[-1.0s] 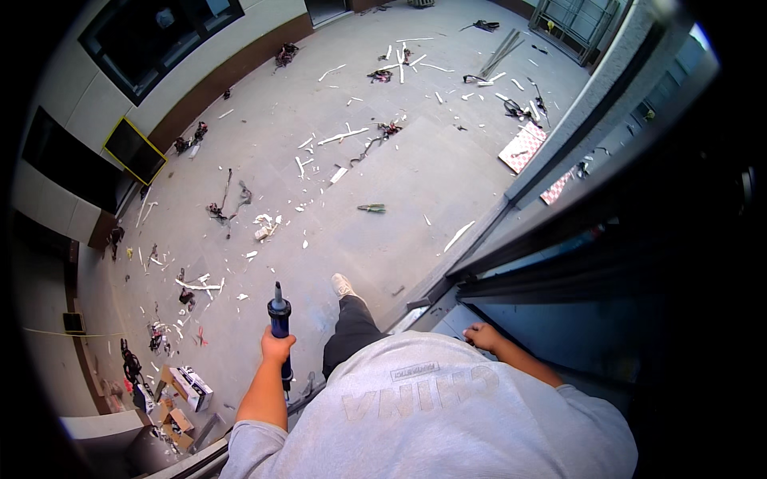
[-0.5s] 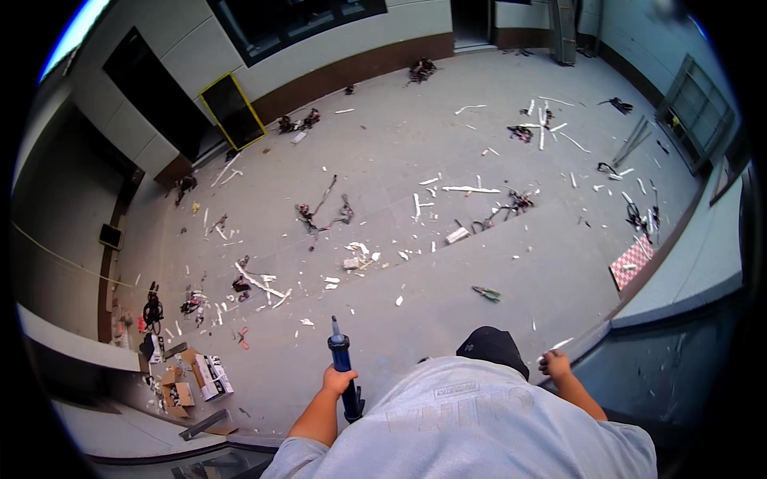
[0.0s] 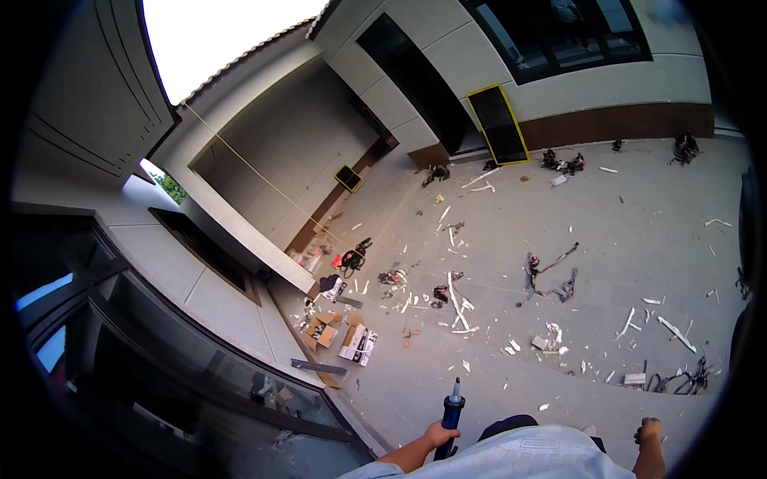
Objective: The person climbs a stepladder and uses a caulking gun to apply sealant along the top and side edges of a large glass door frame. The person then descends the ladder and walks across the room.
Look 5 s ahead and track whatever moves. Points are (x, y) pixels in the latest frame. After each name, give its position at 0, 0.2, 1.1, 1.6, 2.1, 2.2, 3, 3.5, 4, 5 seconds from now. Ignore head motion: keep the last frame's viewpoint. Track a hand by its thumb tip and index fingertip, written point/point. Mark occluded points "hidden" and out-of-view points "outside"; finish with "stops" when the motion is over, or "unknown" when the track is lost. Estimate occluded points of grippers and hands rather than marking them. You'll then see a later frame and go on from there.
blue caulking gun: (451, 420) (456, 426) (487, 353) (531, 334) (541, 239) (542, 219) (576, 183) (591, 164) (595, 143) (572, 126)
small light-blue sealant scraper: (639, 435) (642, 396) (634, 330) (615, 274) (591, 224) (585, 215) hidden hidden (556, 213) hidden
left hand: (460, 432)/(453, 430) (465, 438)/(457, 439) (500, 352)/(491, 355) (543, 335)/(535, 343) (550, 242)/(540, 242) (553, 221)/(543, 220) (559, 259)/(555, 262) (557, 228)/(553, 231) (561, 210)/(559, 214) (563, 190)/(563, 194)
right hand: (645, 421)/(645, 422) (645, 385)/(645, 385) (631, 320)/(631, 325) (659, 299)/(659, 306) (607, 233)/(609, 233) (586, 222)/(583, 217) (592, 182)/(590, 181) (600, 167)/(604, 167) (600, 147)/(607, 149) (580, 125)/(583, 126)

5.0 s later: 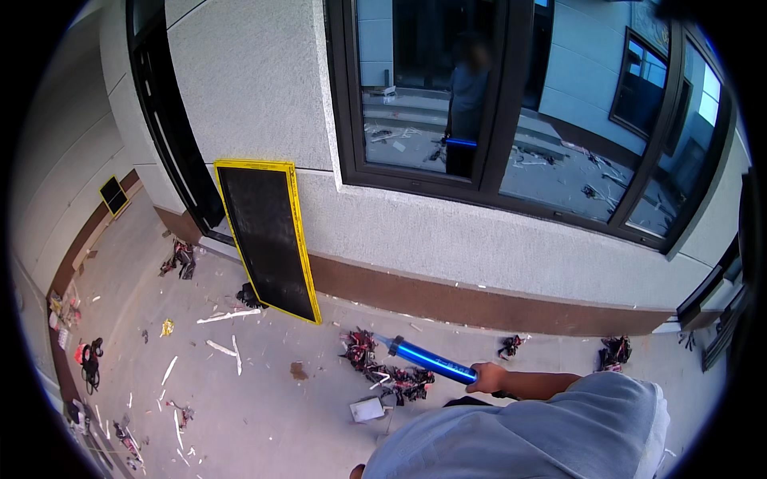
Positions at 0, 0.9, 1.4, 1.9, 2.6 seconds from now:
blue caulking gun: (446, 368) (423, 298) (464, 289) (509, 284) (492, 282)
small light-blue sealant scraper: hidden (372, 467) outside (328, 472) (333, 475)
left hand: (370, 462)/(367, 461) (375, 474)/(369, 470) outside (341, 467)/(330, 465) (347, 478)/(336, 477)
right hand: (467, 390)/(473, 375) (429, 294)/(426, 308) (472, 278)/(466, 279) (519, 283)/(512, 279) (501, 277)/(494, 275)

